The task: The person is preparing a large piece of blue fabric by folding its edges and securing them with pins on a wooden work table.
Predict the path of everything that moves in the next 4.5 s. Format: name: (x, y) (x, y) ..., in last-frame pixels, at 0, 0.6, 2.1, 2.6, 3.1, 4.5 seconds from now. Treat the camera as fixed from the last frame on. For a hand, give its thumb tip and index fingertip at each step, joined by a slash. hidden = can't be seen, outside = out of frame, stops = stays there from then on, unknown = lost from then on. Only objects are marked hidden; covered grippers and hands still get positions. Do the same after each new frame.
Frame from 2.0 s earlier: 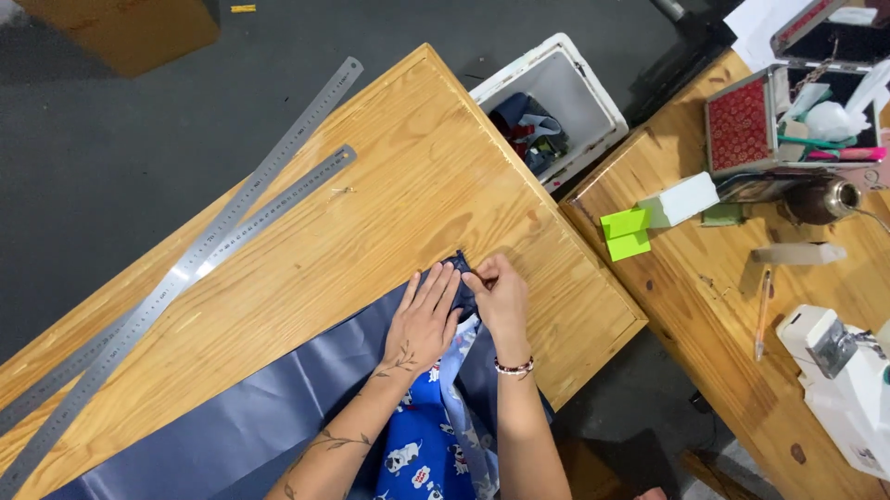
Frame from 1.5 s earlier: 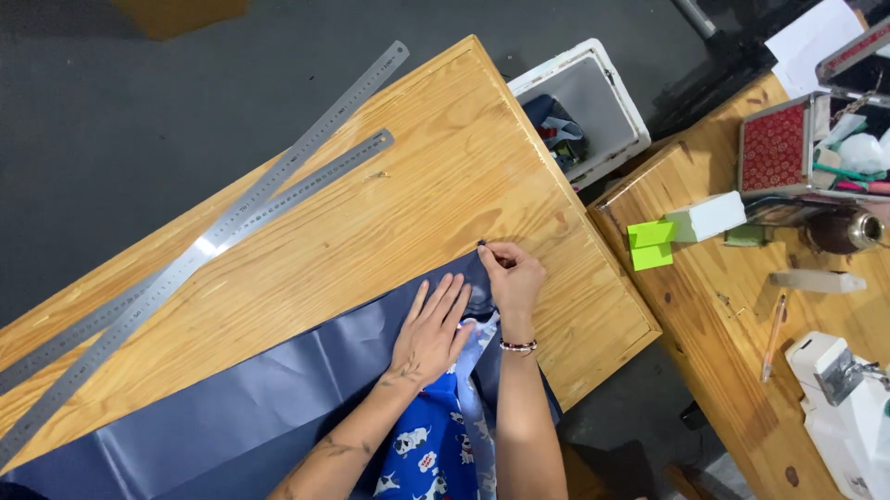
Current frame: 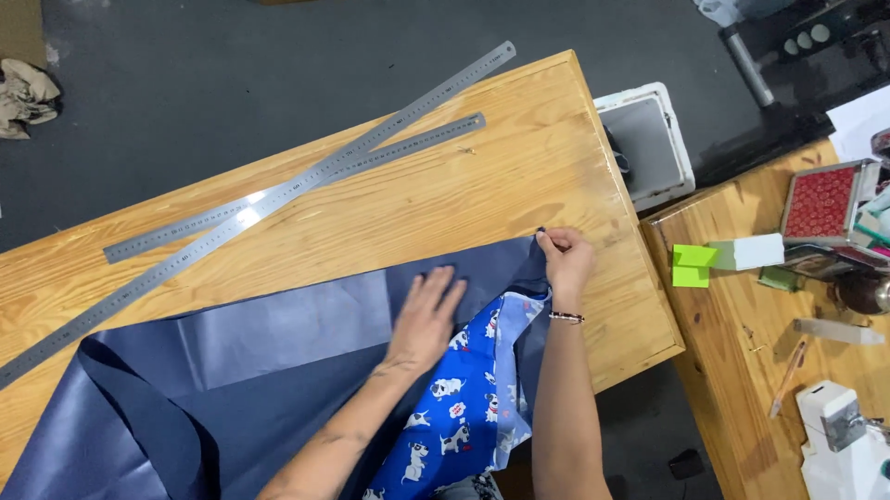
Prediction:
navy fabric with blue dog-print panel: (285, 389) (268, 393) (364, 415) (355, 461) (359, 459) outside
left hand: (442, 309)/(458, 281) (362, 379)/(355, 349) outside outside outside outside
right hand: (538, 235)/(547, 233) (529, 260)/(553, 274) (310, 373)/(287, 375) (324, 467)/(275, 486) (331, 480)/(271, 491) outside

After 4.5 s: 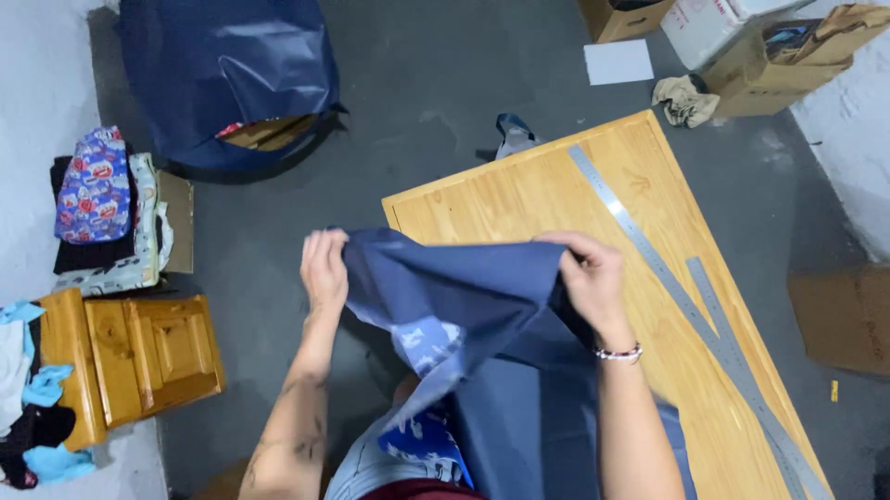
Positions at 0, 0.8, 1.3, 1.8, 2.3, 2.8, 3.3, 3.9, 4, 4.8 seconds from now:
navy fabric with blue dog-print panel: (501, 361) (532, 331) (550, 361) (550, 381) (569, 380) (576, 335) (569, 296) (579, 280) (573, 281) (568, 322)
left hand: (339, 235)/(350, 240) (456, 121)/(442, 127) (419, 123)/(413, 130) (427, 143)/(415, 142) (624, 227)/(606, 191) (588, 161)/(589, 155) (573, 112)/(587, 99) (596, 121)/(587, 113) (594, 121)/(586, 113) (597, 115)/(593, 112)
right hand: (549, 242)/(536, 238) (710, 404)/(731, 411) outside outside outside (607, 346)/(650, 343) (580, 334)/(605, 319) (571, 183)/(601, 166) (570, 192)/(605, 178) (631, 261)/(636, 270)

